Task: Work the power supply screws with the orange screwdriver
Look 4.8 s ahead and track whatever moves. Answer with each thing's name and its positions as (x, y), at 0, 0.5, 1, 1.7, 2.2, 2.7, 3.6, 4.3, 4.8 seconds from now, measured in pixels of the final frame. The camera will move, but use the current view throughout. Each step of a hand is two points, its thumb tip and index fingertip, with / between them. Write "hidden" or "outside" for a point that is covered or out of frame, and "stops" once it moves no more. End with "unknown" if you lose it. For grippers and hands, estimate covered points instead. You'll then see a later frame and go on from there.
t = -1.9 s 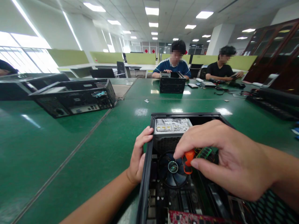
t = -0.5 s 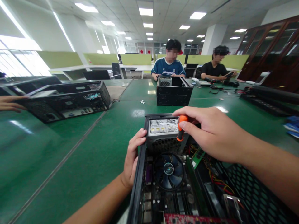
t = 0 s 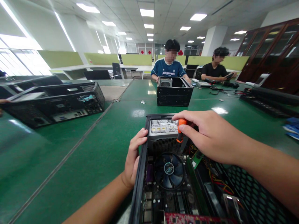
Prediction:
orange and black screwdriver: (181, 131) (179, 132) (178, 130) (159, 138) (159, 138) (159, 136) (155, 158) (158, 158) (161, 159)
right hand: (179, 124)/(168, 125) (176, 128)/(169, 129) (178, 126)/(168, 123) (160, 137)/(148, 133) (160, 137)/(149, 134) (160, 134)/(149, 128) (155, 155)/(142, 159) (158, 159)/(144, 159) (152, 160)/(145, 155)

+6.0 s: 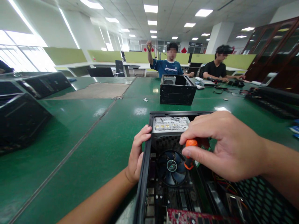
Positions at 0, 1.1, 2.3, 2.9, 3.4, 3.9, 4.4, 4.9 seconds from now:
orange and black screwdriver: (190, 154) (185, 147) (186, 130) (186, 129) (182, 131) (168, 134) (163, 133) (162, 131)
right hand: (181, 150)/(187, 158) (187, 138)/(170, 141) (186, 125)/(174, 126) (185, 123)/(179, 126) (181, 128)/(177, 130) (171, 130)/(155, 130) (158, 133)/(160, 134) (164, 129)/(153, 122)

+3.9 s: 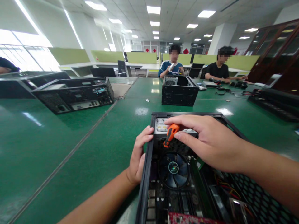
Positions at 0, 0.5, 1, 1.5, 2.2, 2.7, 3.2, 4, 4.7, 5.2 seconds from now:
orange and black screwdriver: (171, 135) (166, 134) (164, 132) (163, 135) (160, 157) (157, 165) (160, 166) (166, 156) (191, 155) (194, 165)
left hand: (148, 154)/(148, 139) (148, 154)/(149, 138) (148, 156)/(149, 139) (149, 158)/(150, 140) (149, 161)/(150, 140) (144, 164)/(151, 140) (146, 164)/(151, 140) (150, 159)/(149, 140) (148, 156)/(149, 139) (148, 156)/(150, 139)
right hand: (174, 131)/(157, 131) (160, 134)/(163, 134) (166, 130)/(155, 123) (164, 134)/(152, 126) (162, 157)/(145, 151) (160, 166)/(144, 165) (156, 170)/(152, 166) (168, 151)/(149, 157) (193, 157)/(186, 162) (179, 178)/(194, 171)

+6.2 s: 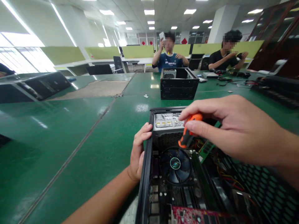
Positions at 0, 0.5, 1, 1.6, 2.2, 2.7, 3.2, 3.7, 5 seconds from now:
orange and black screwdriver: (189, 131) (194, 123) (190, 126) (186, 126) (167, 130) (166, 133) (166, 132) (162, 132) (163, 158)
right hand: (185, 123)/(179, 130) (190, 119)/(186, 120) (187, 122)/(184, 125) (183, 127)/(178, 126) (170, 126)/(156, 121) (170, 128)/(154, 126) (169, 128)/(152, 125) (166, 128)/(150, 122) (157, 160)/(149, 162)

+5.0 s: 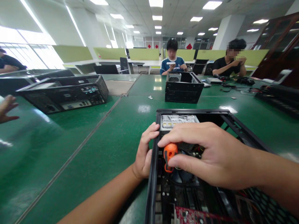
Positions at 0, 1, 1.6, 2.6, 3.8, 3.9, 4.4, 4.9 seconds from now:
orange and black screwdriver: (170, 157) (172, 160) (172, 162) (197, 156) (198, 158) (197, 157) (201, 160) (196, 154)
right hand: (165, 158)/(157, 159) (164, 162)/(157, 161) (164, 166)/(156, 164) (195, 156)/(186, 160) (198, 157)/(188, 162) (197, 158)/(188, 162) (195, 159)/(199, 165) (191, 158)/(187, 157)

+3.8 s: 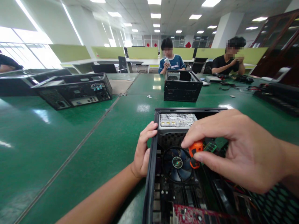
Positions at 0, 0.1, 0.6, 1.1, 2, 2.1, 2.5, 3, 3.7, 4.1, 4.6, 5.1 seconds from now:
orange and black screwdriver: (196, 154) (196, 154) (199, 156) (195, 151) (193, 126) (193, 126) (194, 126) (192, 127) (175, 127) (174, 130) (172, 131) (172, 131)
right hand: (196, 153)/(187, 158) (196, 154)/(186, 158) (193, 155)/(197, 160) (189, 154)/(186, 153) (194, 120)/(183, 125) (194, 121)/(183, 125) (194, 120)/(183, 125) (187, 124)/(188, 130) (180, 123)/(161, 117) (178, 126)/(160, 121) (172, 131)/(167, 127) (171, 132)/(168, 128)

